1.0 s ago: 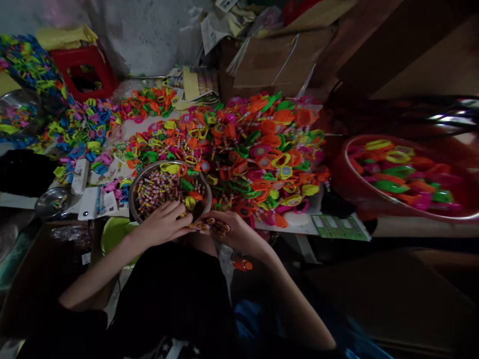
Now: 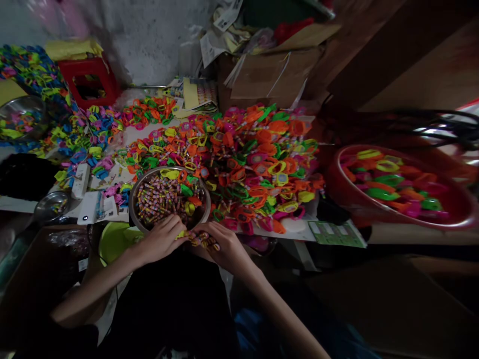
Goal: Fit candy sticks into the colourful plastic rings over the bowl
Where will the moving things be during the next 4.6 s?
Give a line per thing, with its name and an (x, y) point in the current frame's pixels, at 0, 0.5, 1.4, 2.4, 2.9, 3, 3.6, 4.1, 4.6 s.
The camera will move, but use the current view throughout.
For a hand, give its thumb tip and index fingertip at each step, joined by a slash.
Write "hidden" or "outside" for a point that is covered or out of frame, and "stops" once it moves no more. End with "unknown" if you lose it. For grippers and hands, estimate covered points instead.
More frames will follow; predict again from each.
bunch of wrapped candy sticks: (205, 240) (208, 230) (212, 215) (226, 216) (214, 213) (220, 222) (225, 248) (218, 266) (221, 269)
green plastic ring: (186, 190) (186, 190) (186, 190) (195, 189) (199, 270) (199, 270) (182, 260) (188, 264) (189, 251)
left hand: (187, 237)/(185, 236) (177, 240)/(177, 228) (173, 198)/(173, 195) (191, 194)/(188, 191) (196, 224)/(194, 223) (197, 246)/(196, 243) (183, 267)/(185, 256) (197, 267)/(187, 260) (191, 261)/(187, 252)

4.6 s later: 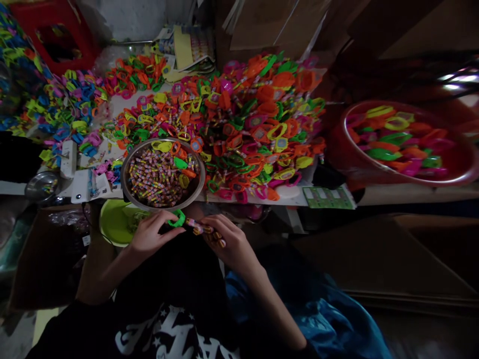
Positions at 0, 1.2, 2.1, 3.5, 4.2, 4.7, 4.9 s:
bunch of wrapped candy sticks: (210, 233) (205, 234) hidden (205, 193) (201, 200) (193, 210) (195, 210)
green plastic ring: (180, 164) (180, 164) (180, 164) (182, 181) (182, 188) (175, 201) (176, 202)
left hand: (182, 229)/(177, 221) (179, 226)/(183, 223) (158, 182)/(160, 180) (189, 188)/(188, 181) (184, 190)/(188, 183) (183, 204)/(179, 200) (181, 206)/(180, 200)

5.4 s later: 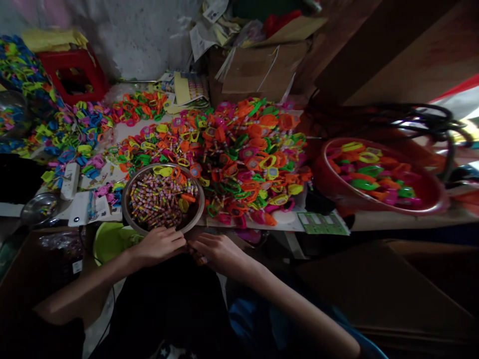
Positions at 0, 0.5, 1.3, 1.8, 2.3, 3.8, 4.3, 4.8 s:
bunch of wrapped candy sticks: (198, 255) (201, 259) (238, 197) (216, 216) (210, 221) (201, 249) (202, 255) (269, 185)
green plastic ring: (180, 242) (181, 256) hidden hidden hidden hidden hidden hidden
orange plastic ring: (189, 197) (189, 197) (192, 198) (189, 212) (189, 216) (187, 244) (211, 201) (234, 160)
left hand: (184, 250)/(182, 245) (189, 264)/(190, 249) (194, 201)/(193, 197) (197, 218)/(194, 212) (197, 223)/(191, 216) (188, 247)/(184, 242) (190, 253)/(185, 251) (169, 203)/(169, 202)
right hand: (200, 254)/(192, 250) (205, 260)/(200, 261) (226, 197)/(226, 196) (206, 218)/(204, 211) (199, 223)/(198, 215) (200, 252)/(190, 246) (203, 260)/(197, 253) (244, 198)/(243, 193)

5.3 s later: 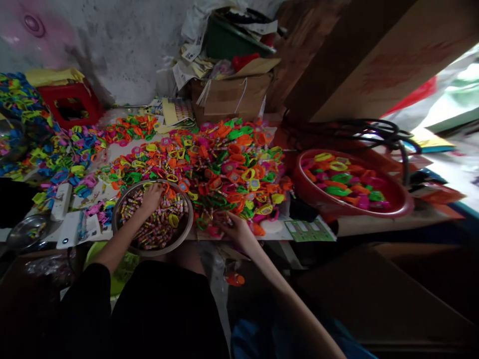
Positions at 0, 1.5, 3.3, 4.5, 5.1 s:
bunch of wrapped candy sticks: (225, 221) (201, 245) hidden (203, 247) (198, 252)
orange plastic ring: (159, 188) (173, 236) hidden hidden hidden
yellow plastic ring: (173, 219) (173, 219) (174, 219) (176, 240) (177, 245)
left hand: (160, 195)/(165, 191) (182, 237)/(178, 231) (175, 220)/(169, 215) (185, 240)/(180, 234) (182, 244)/(180, 238)
right hand: (216, 221)/(215, 218) (192, 243)/(184, 232) unknown

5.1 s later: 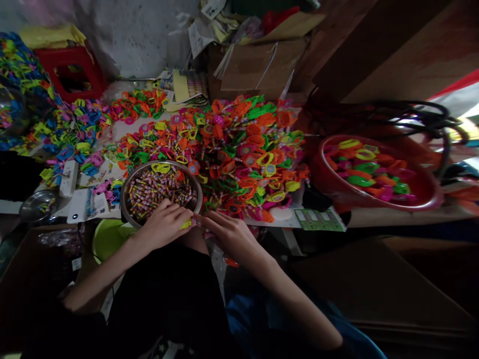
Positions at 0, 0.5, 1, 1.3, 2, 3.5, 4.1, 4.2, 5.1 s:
bunch of wrapped candy sticks: (209, 232) (202, 242) (200, 247) (198, 248) (274, 181) (200, 218) (196, 222) (196, 223) (256, 197)
yellow plastic ring: (163, 169) (163, 169) (163, 169) (163, 169) (157, 161) (183, 210) (186, 219) (186, 219) hidden
yellow plastic ring: (156, 167) (156, 167) (156, 167) (156, 167) (156, 167) (156, 167) (156, 167) (156, 167) (170, 184)
left hand: (192, 224)/(190, 218) (189, 232)/(187, 231) (189, 243)/(186, 242) (189, 250)/(188, 245) (167, 170)/(165, 165) (190, 214)/(186, 210) (189, 220)/(188, 217) (188, 222)/(186, 219) unknown
right hand: (204, 229)/(192, 217) (199, 241)/(193, 237) (200, 248)/(199, 248) (199, 249)/(197, 248) (262, 178)/(258, 173) (203, 222)/(190, 208) (201, 230)/(188, 224) (200, 231)/(187, 225) (245, 195)/(243, 191)

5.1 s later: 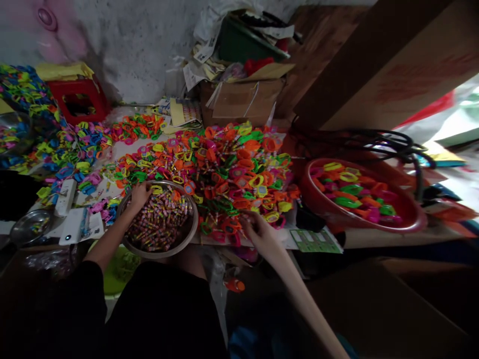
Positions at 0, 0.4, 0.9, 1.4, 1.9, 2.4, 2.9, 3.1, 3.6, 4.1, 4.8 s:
bunch of wrapped candy sticks: (251, 221) (200, 232) (194, 242) (191, 240) (192, 241) (189, 246) (186, 249) (186, 250) (182, 255) (182, 265) hidden
yellow plastic ring: (167, 207) (175, 218) (174, 241) (175, 238) (175, 242) (171, 250) (167, 251) (165, 253) (158, 258) (155, 270) (207, 220)
right hand: (240, 219)/(239, 214) (196, 233)/(191, 229) (188, 247)/(185, 239) (189, 242)/(188, 238) (190, 245)/(188, 241) (187, 249)/(187, 245) (185, 254)/(185, 249) (185, 253)/(185, 250) (184, 257)/(182, 256) (182, 263)/(181, 265) (232, 224)/(224, 221)

